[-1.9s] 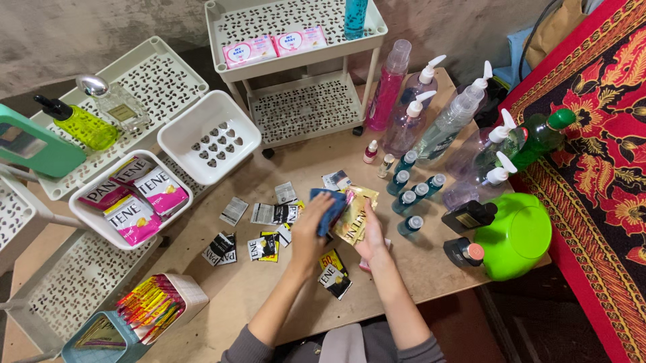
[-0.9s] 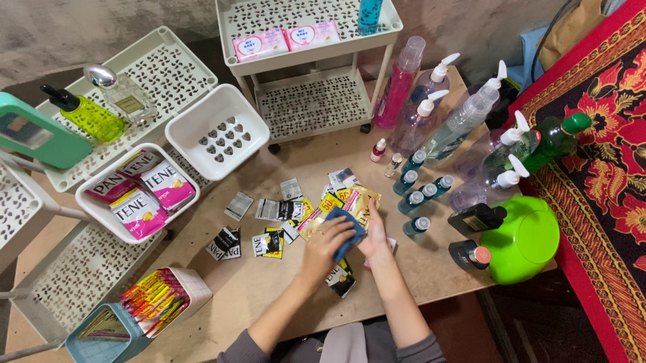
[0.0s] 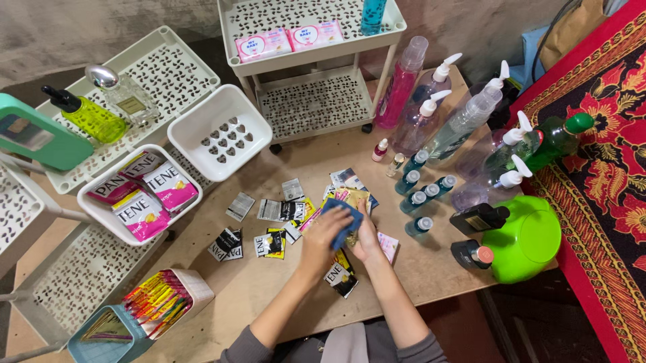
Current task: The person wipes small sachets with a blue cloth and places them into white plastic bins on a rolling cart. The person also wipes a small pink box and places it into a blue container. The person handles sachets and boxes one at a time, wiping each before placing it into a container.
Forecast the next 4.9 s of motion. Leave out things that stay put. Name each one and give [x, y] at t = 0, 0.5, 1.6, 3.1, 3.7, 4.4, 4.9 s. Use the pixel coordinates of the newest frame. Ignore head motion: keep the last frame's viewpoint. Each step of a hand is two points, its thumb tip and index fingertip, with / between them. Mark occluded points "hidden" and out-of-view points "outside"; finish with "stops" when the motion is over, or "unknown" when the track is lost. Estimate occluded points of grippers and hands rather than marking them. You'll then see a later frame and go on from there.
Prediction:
blue cloth: [342, 221] [331, 206] [334, 211] [296, 198] [320, 207] [314, 206] [329, 219]
stack of gold Pantene sachets: [353, 208] [343, 219] [349, 219] [333, 205] [343, 212] [340, 211] [344, 205]
left hand: [337, 231]/[347, 214] [326, 219]/[334, 197] [329, 227]/[337, 202] [311, 202]/[303, 187] [326, 216]/[327, 197] [324, 217]/[324, 199] [323, 224]/[328, 205]
right hand: [363, 200]/[340, 200] [351, 202]/[340, 199] [344, 215]/[343, 199] [332, 214]/[340, 196] [340, 212]/[344, 205] stops

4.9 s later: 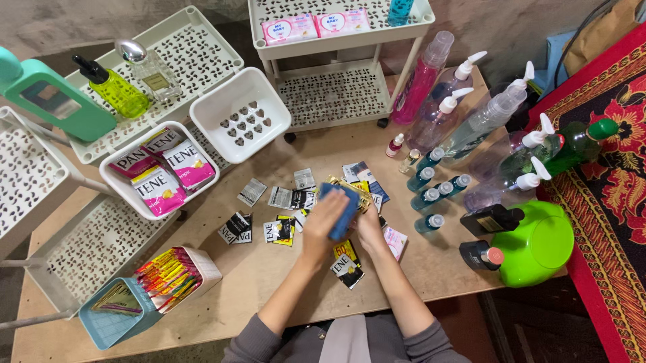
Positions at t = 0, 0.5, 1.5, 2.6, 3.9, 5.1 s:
blue cloth: [340, 209] [322, 205] [288, 197] stops
stack of gold Pantene sachets: [354, 198] [349, 198] [345, 200] [342, 204] [328, 204] [293, 223]
left hand: [334, 213]/[341, 195] [327, 214]/[327, 196] [339, 211]/[330, 183] [340, 196]/[333, 201] [345, 222]/[335, 179] [278, 226]/[273, 206]
right hand: [351, 206]/[353, 192] [345, 208]/[352, 193] [351, 211]/[359, 187] [346, 212]/[353, 200] [346, 204]/[334, 206] [293, 225]/[297, 209]

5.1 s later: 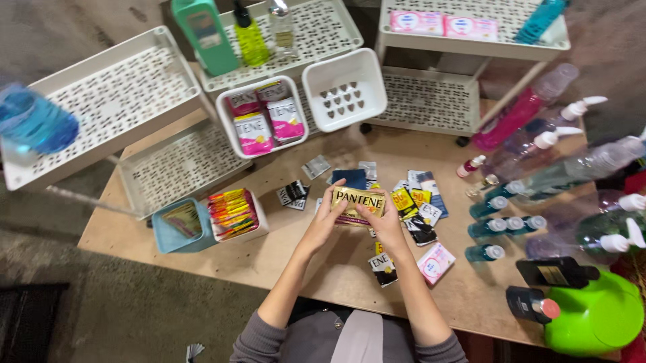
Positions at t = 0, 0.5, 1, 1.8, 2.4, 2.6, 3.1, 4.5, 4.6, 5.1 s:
stack of gold Pantene sachets: [358, 205] [264, 209] [151, 212] [182, 216] [184, 217] [187, 218] [183, 219] [192, 218] stops
left hand: [346, 202]/[344, 183] [257, 223]/[254, 203] [137, 218]/[140, 205] [172, 219]/[174, 214] [174, 230]/[165, 205] [174, 227]/[168, 206] [177, 220]/[170, 204] [153, 226]/[137, 212] [179, 229]/[175, 209] [324, 189]/[361, 191]
right hand: [358, 206]/[366, 194] [263, 217]/[269, 196] [168, 216]/[157, 190] [192, 226]/[183, 201] [203, 238]/[180, 189] [206, 238]/[182, 191] [196, 239]/[172, 187] [245, 229]/[249, 171] [250, 228]/[261, 169] [323, 229]/[330, 196]

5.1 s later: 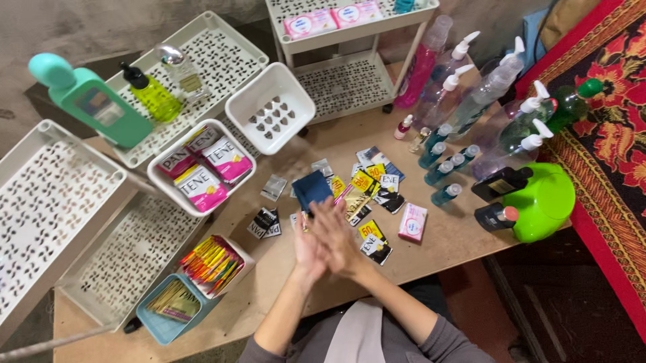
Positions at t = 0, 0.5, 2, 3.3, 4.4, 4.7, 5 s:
blue cloth: [312, 190] [325, 191] [336, 195] [358, 216] [313, 218] stops
single gold Pantene sachet: [350, 203] [351, 208] [360, 196] [351, 191] [172, 288] [156, 306] [171, 301]
left hand: [300, 211]/[334, 196] [328, 205]/[320, 173] [339, 202]/[340, 181] [363, 224]/[368, 205] [134, 307]/[130, 299] [141, 309]/[141, 300] [172, 299]/[168, 290]
right hand: [316, 247]/[308, 214] [355, 214]/[355, 197] [368, 201]/[358, 193] [385, 179]/[342, 185] [216, 266]/[202, 236] [187, 286]/[168, 266] [190, 306]/[166, 288]

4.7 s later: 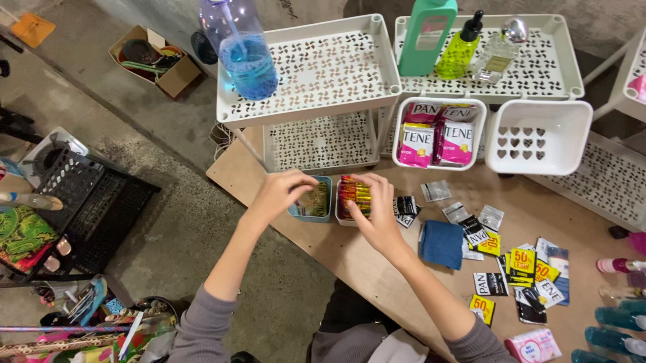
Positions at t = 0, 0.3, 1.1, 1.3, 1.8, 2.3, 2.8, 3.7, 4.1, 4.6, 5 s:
blue cloth: [441, 244] [441, 244] [441, 244] [441, 244] [441, 244] [441, 244] [441, 244] [462, 255] [530, 294] [562, 333] [548, 302]
small pink soap box: [534, 347] [534, 347] [534, 347] [534, 347] [534, 347] [534, 347] [534, 347] outside [584, 340] [549, 296] [550, 294]
left hand: [310, 187]/[313, 182] [318, 198]/[320, 190] [308, 199]/[306, 197] [307, 201]/[304, 197] [306, 200]/[311, 189] [306, 199]/[310, 187] [381, 229]/[388, 225] [459, 269]/[486, 253] [532, 306]/[566, 297] [573, 341]/[603, 343] [560, 318]/[584, 317]
right hand: [350, 203]/[354, 179] [330, 215]/[331, 189] [325, 225]/[332, 176] [325, 225]/[332, 176] [325, 225]/[333, 175] [330, 229]/[352, 174] [475, 239]/[485, 229] outside/[572, 356] outside/[597, 324] [573, 327]/[553, 296] [570, 306]/[544, 280]

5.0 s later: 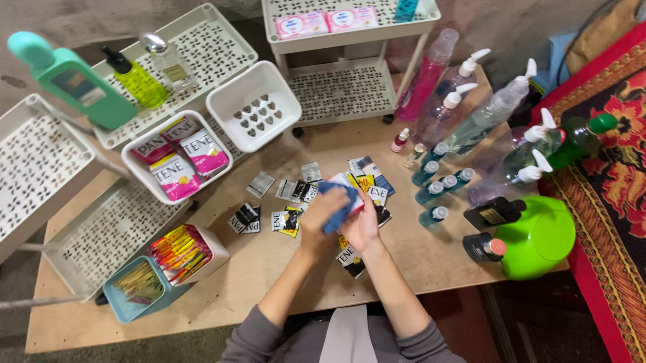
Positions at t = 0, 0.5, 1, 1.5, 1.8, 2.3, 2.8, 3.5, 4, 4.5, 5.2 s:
blue cloth: [336, 205] [324, 213] [303, 196] [317, 205] [302, 196] [284, 193] [291, 202] [297, 205] [289, 199] [302, 212] [293, 200]
small pink soap box: [347, 194] [321, 192] [323, 205] [327, 198] [316, 210] [295, 199] [297, 192] [300, 181] [304, 199] [304, 189] [304, 193]
left hand: [340, 213]/[347, 201] [322, 212]/[325, 201] [318, 212]/[317, 197] [324, 215]/[324, 199] [307, 200]/[308, 190] [289, 202]/[291, 188] [296, 204]/[295, 195] [303, 212]/[302, 194] [291, 208]/[294, 192] [302, 214]/[304, 203] [296, 213]/[296, 189]
right hand: [361, 191]/[338, 187] [343, 193]/[324, 191] [364, 193]/[324, 182] [357, 192]/[321, 183] [319, 203]/[319, 178] [299, 214]/[298, 186] [302, 211]/[298, 197] [328, 175]/[298, 172] [323, 181]/[305, 187] [322, 179]/[303, 190] [316, 177]/[306, 184]

